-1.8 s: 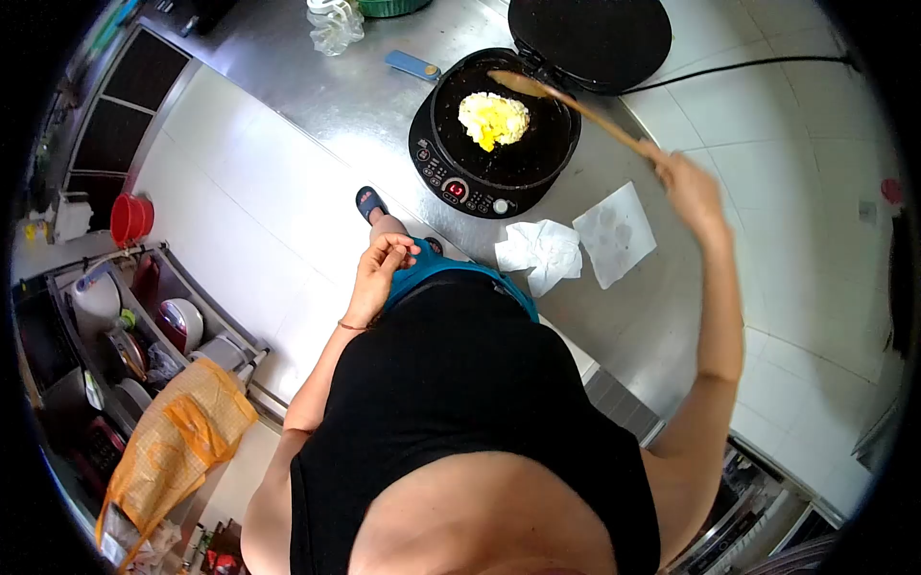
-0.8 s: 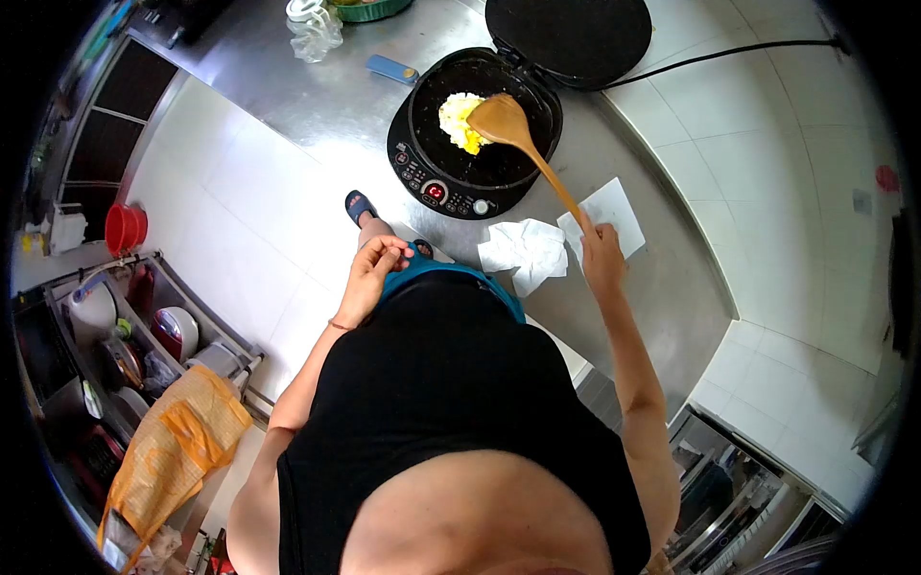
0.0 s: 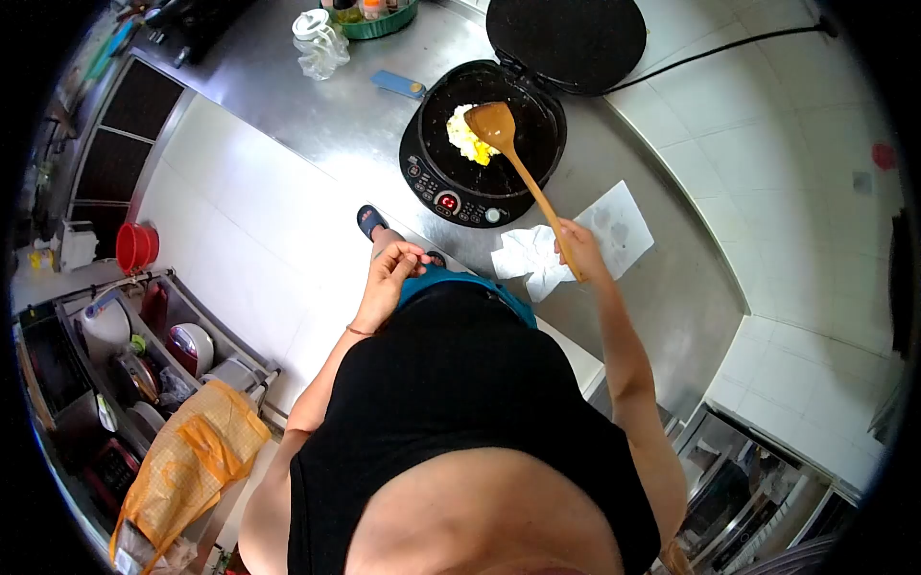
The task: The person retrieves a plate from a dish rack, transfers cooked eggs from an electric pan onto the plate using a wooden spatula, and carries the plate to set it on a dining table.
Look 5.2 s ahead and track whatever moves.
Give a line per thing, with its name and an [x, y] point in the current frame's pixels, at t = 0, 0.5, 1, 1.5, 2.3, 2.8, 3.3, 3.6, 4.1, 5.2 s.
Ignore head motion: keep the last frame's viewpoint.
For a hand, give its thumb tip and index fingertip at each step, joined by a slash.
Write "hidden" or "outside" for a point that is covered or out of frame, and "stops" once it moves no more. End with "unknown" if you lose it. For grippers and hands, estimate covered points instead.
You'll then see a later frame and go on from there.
left hand: [414, 253]/[423, 252] [331, 240]/[341, 239] [129, 299]/[131, 293] [79, 240]/[79, 236] unknown
right hand: [562, 229]/[553, 222] [468, 196]/[458, 191] [129, 285]/[131, 286] [91, 203]/[92, 207] [45, 179]/[46, 181] [48, 167]/[49, 169] unknown

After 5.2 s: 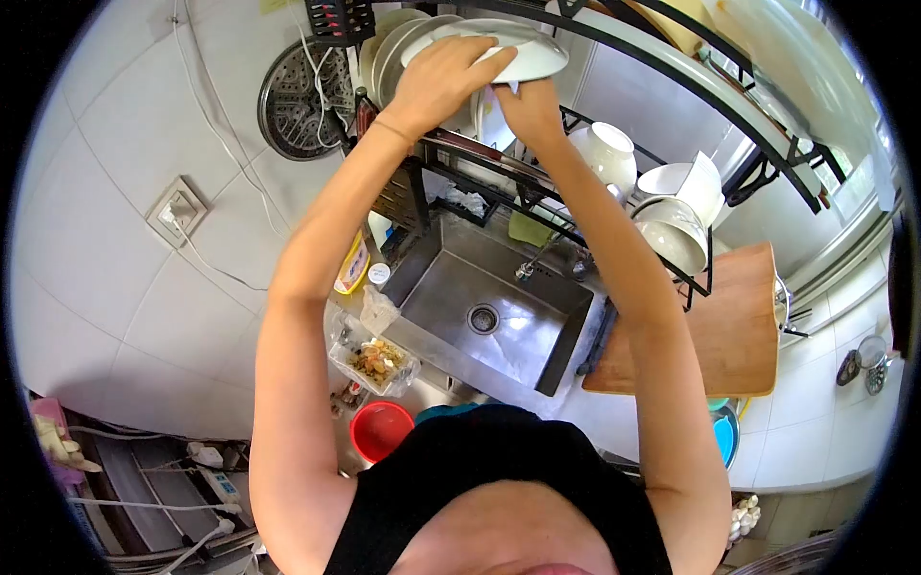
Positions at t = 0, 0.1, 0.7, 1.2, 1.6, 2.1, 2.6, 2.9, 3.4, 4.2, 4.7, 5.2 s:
light blue plate: [485, 52] [493, 65] [641, 342] outside outside hidden hidden hidden hidden hidden hidden hidden
left hand: [472, 68]/[511, 50] [477, 85]/[515, 71] [583, 317]/[601, 296] [601, 566]/[614, 564] outside unknown
right hand: [495, 78]/[503, 56] [517, 83]/[518, 65] [683, 407]/[695, 382] outside unknown

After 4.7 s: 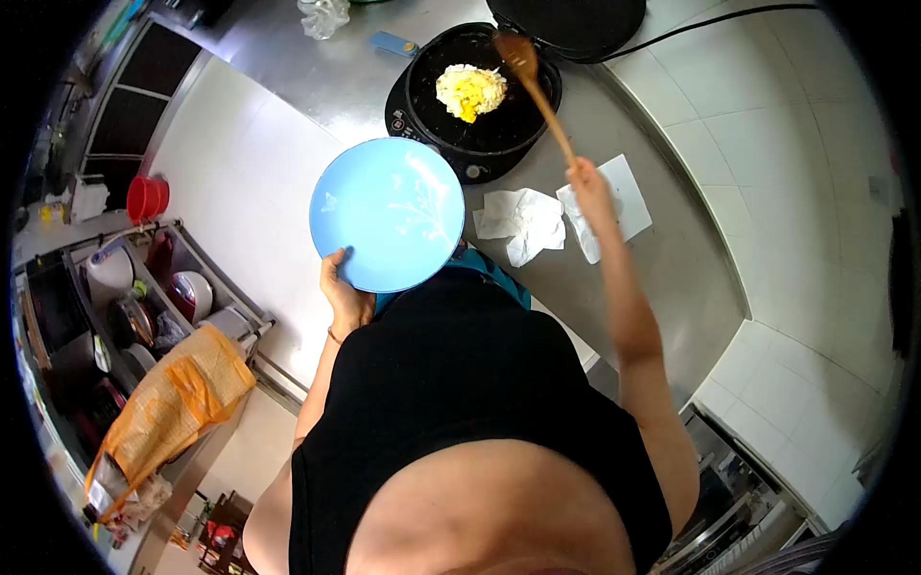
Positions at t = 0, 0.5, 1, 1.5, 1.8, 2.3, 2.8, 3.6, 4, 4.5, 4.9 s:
wooden spatula: [544, 105] [517, 112] [573, 50] [492, 52] [520, 42] [570, 106] [510, 83] [516, 72] [500, 56] [527, 38] [513, 38]
light blue plate: [387, 214] [365, 210] [366, 196] [367, 204] [364, 200] [355, 202] [360, 196] [363, 205] [362, 202] [360, 195] [359, 193]
left hand: [340, 248]/[355, 235] [323, 247]/[336, 232] [321, 232]/[334, 219] [326, 241]/[336, 229] [322, 238]/[333, 227] [314, 239]/[326, 228] [317, 234]/[327, 221] [320, 243]/[332, 229] [320, 240]/[330, 228] [316, 232]/[328, 222] [316, 231]/[327, 220]
right hand: [569, 171]/[570, 164] [580, 156]/[573, 136] [617, 36]/[627, 40] [493, 30]/[501, 25] [544, 11]/[551, 7] [643, 107]/[644, 106] [582, 86]/[578, 80] [574, 55]/[574, 50] [558, 39]/[567, 39] [599, 32]/[607, 30] [529, 16]/[538, 15]

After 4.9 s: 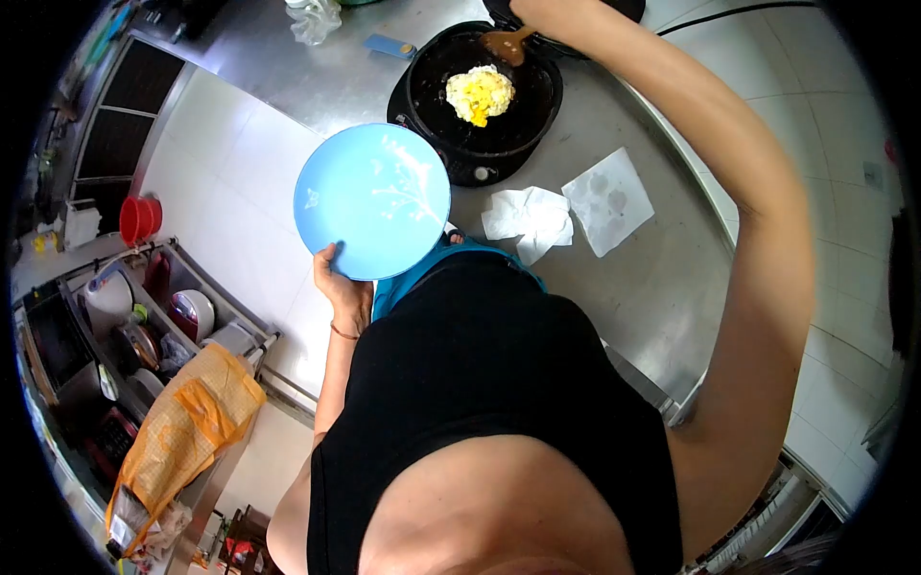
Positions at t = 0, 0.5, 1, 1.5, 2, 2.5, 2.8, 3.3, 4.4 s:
wooden spatula: [518, 36] [493, 32] [516, 64] [522, 75] [530, 75] [498, 56] [521, 88] [491, 75] [517, 118]
right hand: [538, 15]/[545, 13] [517, 13]/[526, 12] [594, 76]/[569, 67] [595, 94]/[566, 82] [604, 92]/[578, 83] [554, 84]/[546, 71] [590, 127]/[572, 106] [551, 114]/[532, 92] [574, 180]/[560, 166]

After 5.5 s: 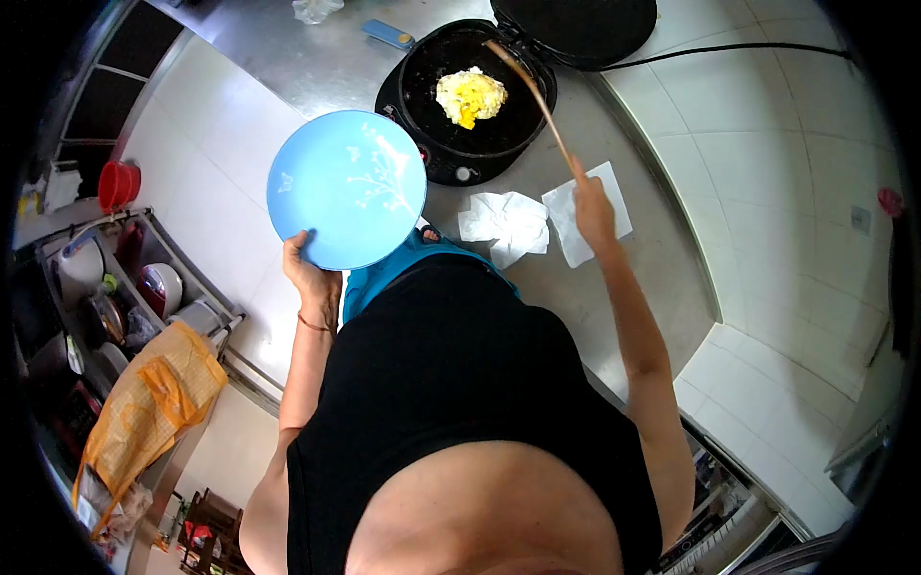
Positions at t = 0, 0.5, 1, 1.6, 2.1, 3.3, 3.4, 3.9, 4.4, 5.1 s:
wooden spatula: [540, 101] [508, 124] [563, 147] [534, 143] [526, 91] [511, 73] [528, 78] [520, 75] [533, 35] [492, 77]
right hand: [578, 190]/[576, 160] [546, 205]/[539, 173] [586, 238]/[588, 218] [602, 206]/[589, 181] [597, 92]/[574, 86] [581, 62]/[562, 61] [593, 68]/[576, 66] [587, 70]/[569, 69] [624, 53]/[606, 42] [561, 125]/[541, 102]

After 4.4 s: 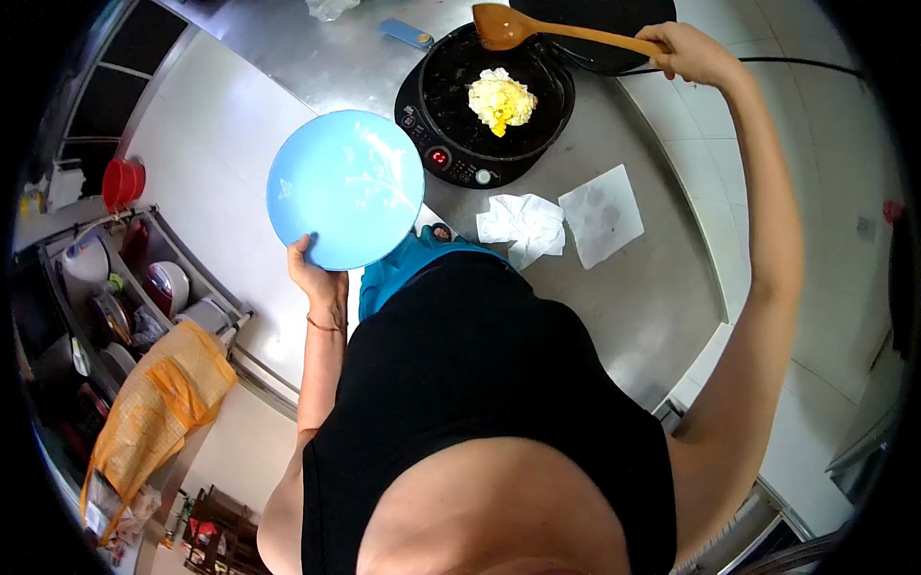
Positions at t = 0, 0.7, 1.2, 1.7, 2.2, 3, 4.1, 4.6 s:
wooden spatula: [560, 30] [515, 74] [546, 124] [540, 123] [528, 108] [509, 83] [548, 116] [549, 119]
left hand: [303, 236]/[310, 219] [299, 240]/[307, 223] [301, 235]/[310, 215] [299, 241]/[307, 219] [298, 244]/[307, 221] [296, 254]/[305, 231] [298, 241]/[307, 220] [300, 233]/[309, 217]
right hand: [656, 55]/[637, 42] [589, 129]/[567, 103] [609, 180]/[590, 148] [607, 175]/[585, 143] [595, 158]/[573, 129] [579, 137]/[559, 112] [608, 182]/[593, 153] [607, 180]/[592, 151]

